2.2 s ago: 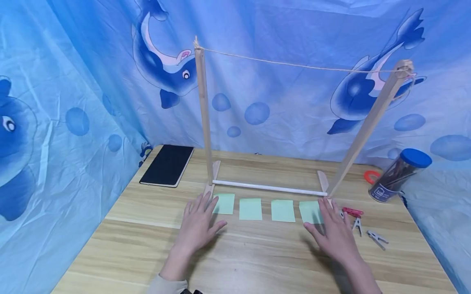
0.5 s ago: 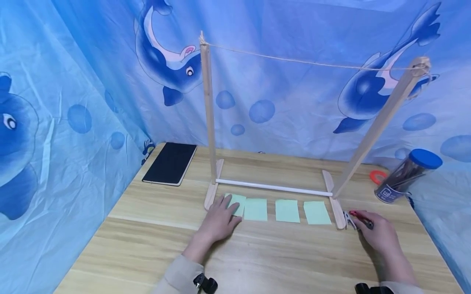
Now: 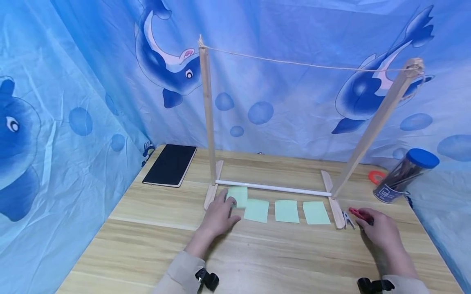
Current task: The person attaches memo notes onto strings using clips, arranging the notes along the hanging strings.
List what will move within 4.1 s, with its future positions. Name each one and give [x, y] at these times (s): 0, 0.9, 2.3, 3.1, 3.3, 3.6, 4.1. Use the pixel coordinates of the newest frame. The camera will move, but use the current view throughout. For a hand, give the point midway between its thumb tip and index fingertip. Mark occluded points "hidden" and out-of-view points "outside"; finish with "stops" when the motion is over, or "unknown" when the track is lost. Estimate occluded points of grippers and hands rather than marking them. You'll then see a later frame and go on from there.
green memo note: [237, 197] [242, 210] [242, 176] [234, 147] [232, 139] [230, 127] [229, 106]
red clothespin: [358, 214] [361, 214] [361, 195] [332, 173] [324, 165] [311, 144] [287, 94]
left hand: [234, 213] [233, 204] [224, 179] [213, 152] [211, 144] [208, 124] [207, 95]
right hand: [358, 216] [368, 218] [362, 192] [332, 174] [323, 163] [309, 142] [288, 88]

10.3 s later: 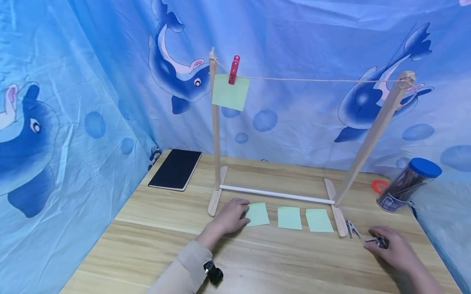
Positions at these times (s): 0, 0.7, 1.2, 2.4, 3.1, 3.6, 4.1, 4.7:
green memo note: [258, 214] [257, 214] [259, 212] [256, 169] [260, 143] [266, 120] [269, 111] [270, 109]
gray clothespin: [375, 241] [376, 241] [371, 233] [378, 205] [348, 160] [315, 125] [297, 76] [278, 68]
left hand: [246, 215] [245, 217] [245, 213] [242, 172] [243, 133] [249, 109] [253, 98] [256, 95]
right hand: [364, 239] [375, 247] [365, 237] [371, 206] [348, 156] [317, 112] [298, 57] [273, 47]

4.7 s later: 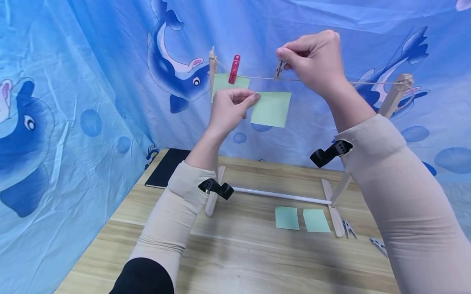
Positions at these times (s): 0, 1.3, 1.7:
green memo note: [271, 109] [272, 99] [272, 100]
gray clothespin: [280, 68] [277, 77] [276, 80]
right hand: [274, 48] [271, 59] [269, 63]

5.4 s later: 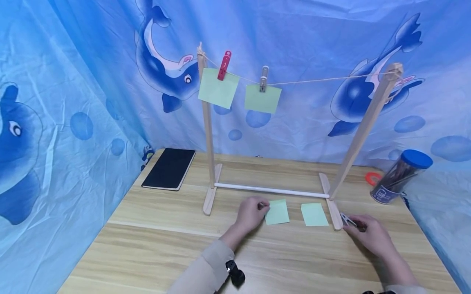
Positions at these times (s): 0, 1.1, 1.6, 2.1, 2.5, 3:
green memo note: [277, 212] [271, 204] [271, 195] [279, 175] [290, 150] [303, 125]
gray clothespin: [348, 220] [361, 212] [363, 206] [361, 182] [355, 149] [340, 98]
left hand: [266, 208] [259, 200] [259, 191] [267, 164] [278, 137] [289, 109]
right hand: [344, 226] [364, 213] [370, 205] [366, 182] [362, 147] [347, 87]

